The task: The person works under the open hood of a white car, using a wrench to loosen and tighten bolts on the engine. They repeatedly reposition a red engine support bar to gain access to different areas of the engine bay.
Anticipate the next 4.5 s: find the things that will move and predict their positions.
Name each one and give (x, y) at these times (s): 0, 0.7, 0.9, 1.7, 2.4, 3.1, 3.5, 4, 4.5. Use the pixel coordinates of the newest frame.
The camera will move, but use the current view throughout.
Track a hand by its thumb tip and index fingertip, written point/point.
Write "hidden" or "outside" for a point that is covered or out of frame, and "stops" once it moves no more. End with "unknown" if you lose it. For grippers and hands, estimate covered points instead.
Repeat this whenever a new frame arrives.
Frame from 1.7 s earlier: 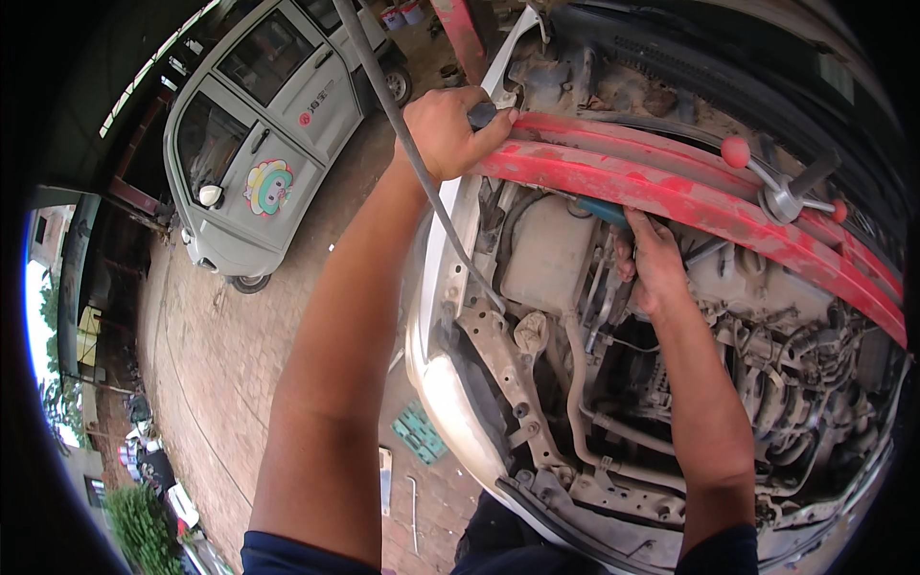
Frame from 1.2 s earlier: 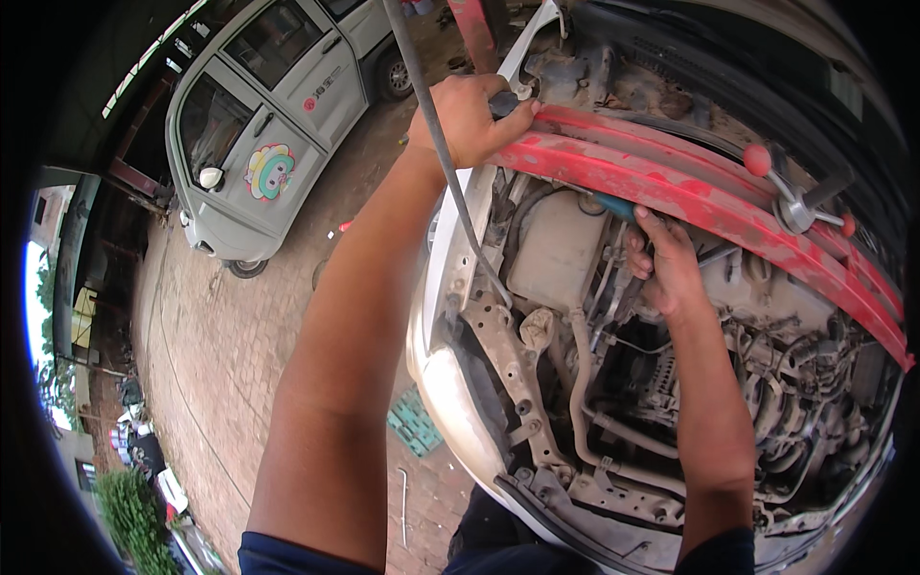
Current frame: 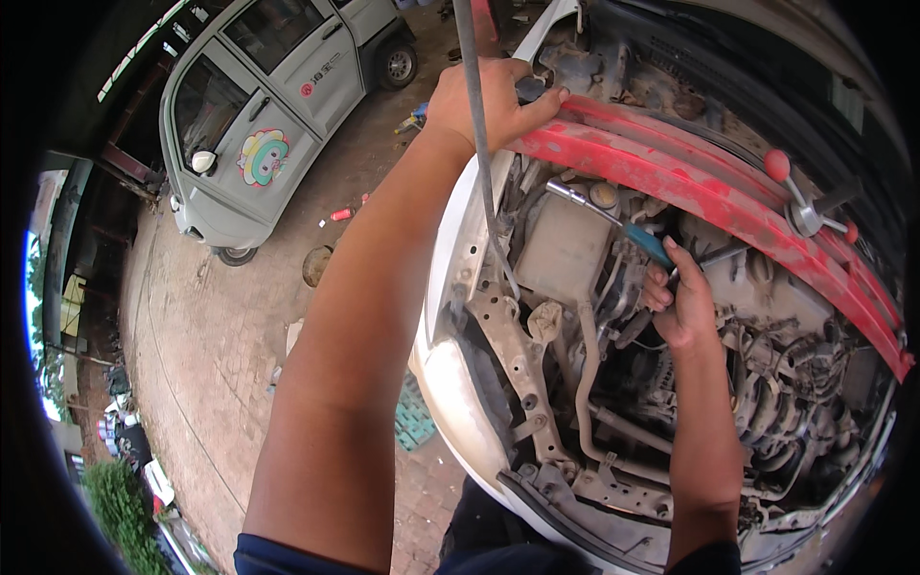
red engine support bar: (816, 259) (781, 236) stops
ratchet wrench with teal-handled socket extension: (645, 243) (376, 368) (324, 287) (447, 148) (429, 133) (428, 133) (434, 141) (429, 129) (435, 133)
left hand: (560, 101)/(518, 89) (367, 407)/(365, 355) (292, 299)/(313, 283) (415, 137)/(435, 141) (412, 117)/(418, 142) (404, 116)/(408, 122) (423, 117)/(418, 152) (408, 100)/(405, 126) (410, 111)/(416, 135)
right hand: (674, 244)/(660, 261) (371, 493)/(395, 395) (445, 384)/(453, 353) (590, 165)/(583, 183) (569, 155)/(566, 172) (567, 151)/(566, 179) (563, 171)/(569, 188) (573, 171)/(571, 194) (559, 174)/(559, 192)

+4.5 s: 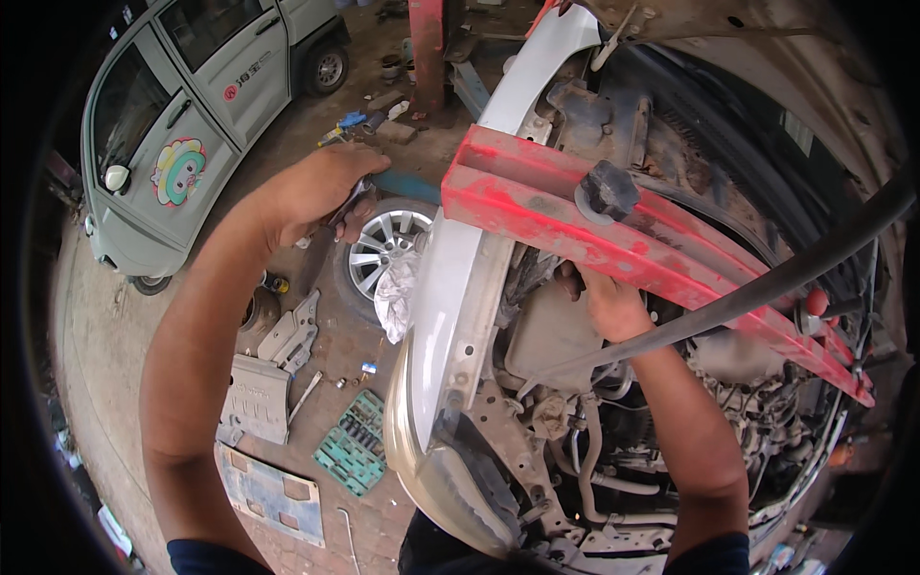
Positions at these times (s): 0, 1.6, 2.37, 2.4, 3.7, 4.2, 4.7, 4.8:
ratchet wrench with teal-handled socket extension: (408, 187) (397, 185) (403, 180) (404, 182) (390, 173) (374, 179) (349, 174) (354, 174)
left hand: (375, 153)/(380, 187) (397, 152)/(371, 194) (383, 155)/(371, 166) (390, 155)/(373, 174) (395, 149)/(359, 179) (368, 149)/(360, 159) (357, 157)/(358, 156) (360, 157)/(358, 161)
right hand: (566, 253)/(561, 271) (564, 255)/(563, 273) (560, 255)/(559, 270) (563, 252)/(561, 269) (537, 269)/(529, 263) (508, 279)/(505, 253) (504, 267)/(501, 248) (519, 251)/(502, 252)

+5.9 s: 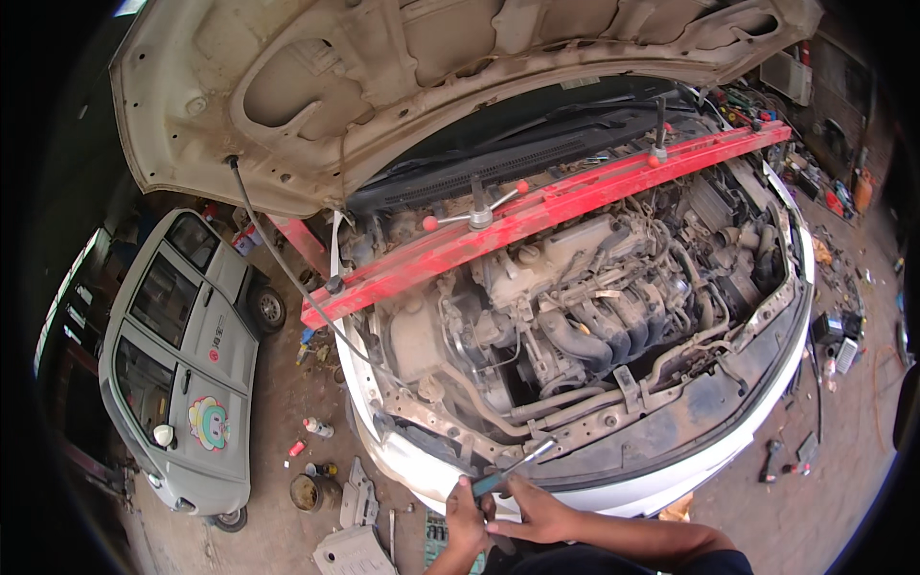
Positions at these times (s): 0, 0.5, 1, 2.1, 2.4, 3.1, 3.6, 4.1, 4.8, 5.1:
red engine support bar: (529, 218) (529, 218) (529, 218) (529, 218) (529, 218) (529, 218) (555, 203) stops
ratchet wrench with teal-handled socket extension: (489, 483) (703, 439) (691, 426) (676, 440) (646, 442) stops
left hand: (456, 480)/(481, 485) (604, 454)/(601, 441) (470, 278)/(458, 285) (547, 460)/(544, 447) (551, 489)/(550, 475) (604, 481)/(604, 461) (564, 240)/(546, 192) (574, 218)/(533, 191) (547, 230)/(539, 185) (571, 214)/(542, 186)
right hand: (496, 519)/(497, 479) (688, 449)/(685, 455) (676, 438)/(683, 441) (665, 453)/(676, 444) (645, 454)/(652, 437) (699, 423)/(712, 401) (710, 412)/(719, 399) (706, 420)/(718, 404) stops

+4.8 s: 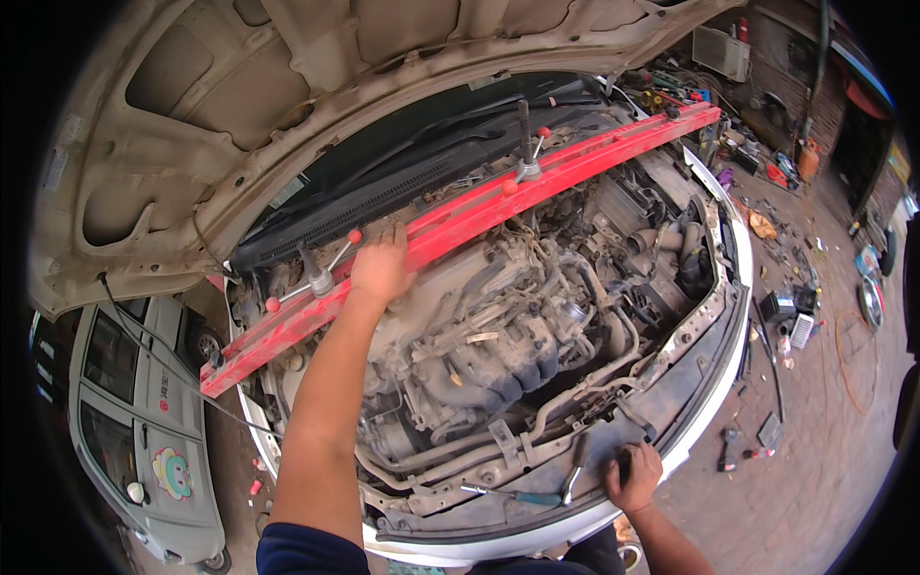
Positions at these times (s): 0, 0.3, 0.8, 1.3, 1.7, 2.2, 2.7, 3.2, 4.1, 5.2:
red engine support bar: (423, 239) (424, 236) (427, 237) (430, 237) (431, 237) (430, 241) (429, 242) (432, 240) (425, 225) (388, 232)
left hand: (412, 273)/(399, 225) (430, 255)/(402, 225) (436, 251)/(406, 228) (426, 234)/(401, 235) (416, 233)/(398, 234) (425, 233)/(407, 236) (428, 230)/(410, 232) (428, 230)/(410, 235) (419, 231)/(395, 223) (414, 251)/(390, 219)
right hand: (615, 463)/(624, 450) (617, 463)/(624, 450) (619, 464)/(624, 452) (619, 463)/(625, 452) (620, 460)/(627, 450) (625, 458)/(631, 449) (628, 458)/(633, 449) (628, 456)/(635, 447) (628, 463)/(635, 452) (617, 484)/(622, 478)

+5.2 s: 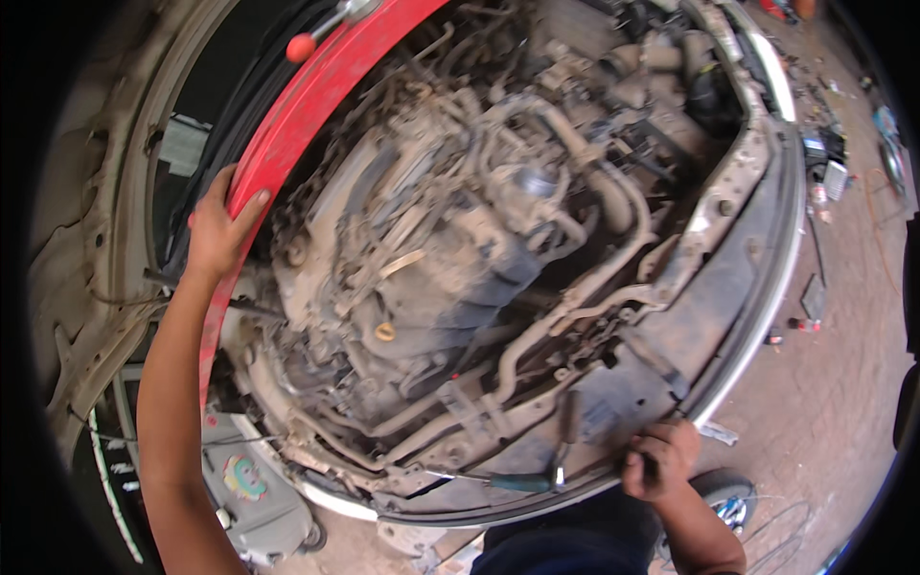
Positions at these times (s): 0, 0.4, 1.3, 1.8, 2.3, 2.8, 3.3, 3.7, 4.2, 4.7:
red engine support bar: (253, 175) (283, 146) (276, 147) (344, 98) (347, 98) (388, 33) stops
left hand: (267, 191)/(238, 164) (308, 156)/(251, 132) (317, 126)/(255, 141) outside outside outside outside outside outside outside
right hand: (635, 450)/(641, 444) (618, 435)/(626, 429) (813, 412)/(815, 403) (849, 317)/(847, 310) outside outside outside outside outside outside

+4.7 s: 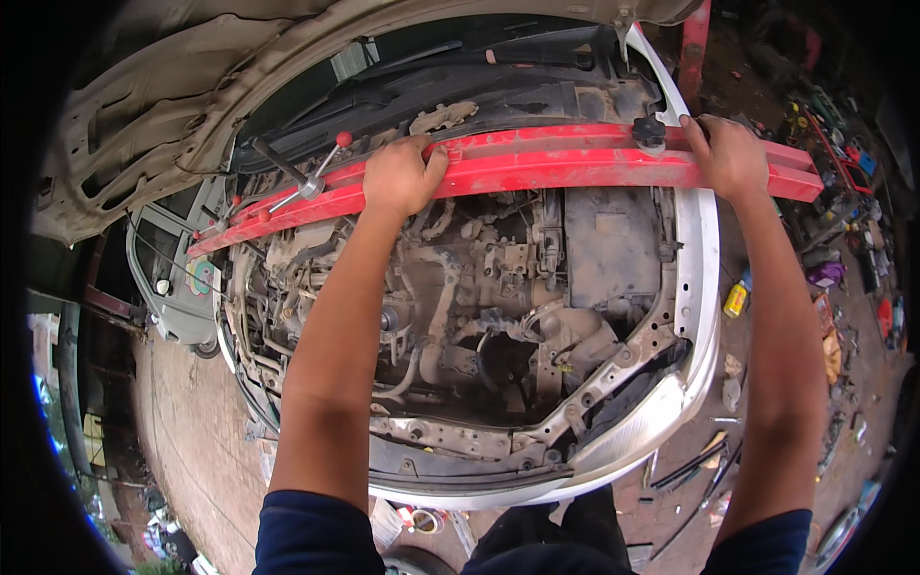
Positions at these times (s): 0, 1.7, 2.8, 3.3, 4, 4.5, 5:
left hand: (439, 154)/(424, 150) (510, 330)/(500, 310) (518, 288)/(522, 289) (521, 287)/(535, 292) (511, 290)/(519, 293) (515, 290)/(530, 293) (518, 288)/(531, 293)
right hand: (686, 118)/(705, 135) (697, 127)/(714, 137) (728, 137)/(734, 137) (741, 140)/(741, 137) (716, 133)/(723, 134) (742, 141)/(742, 136) (741, 138)/(741, 133)

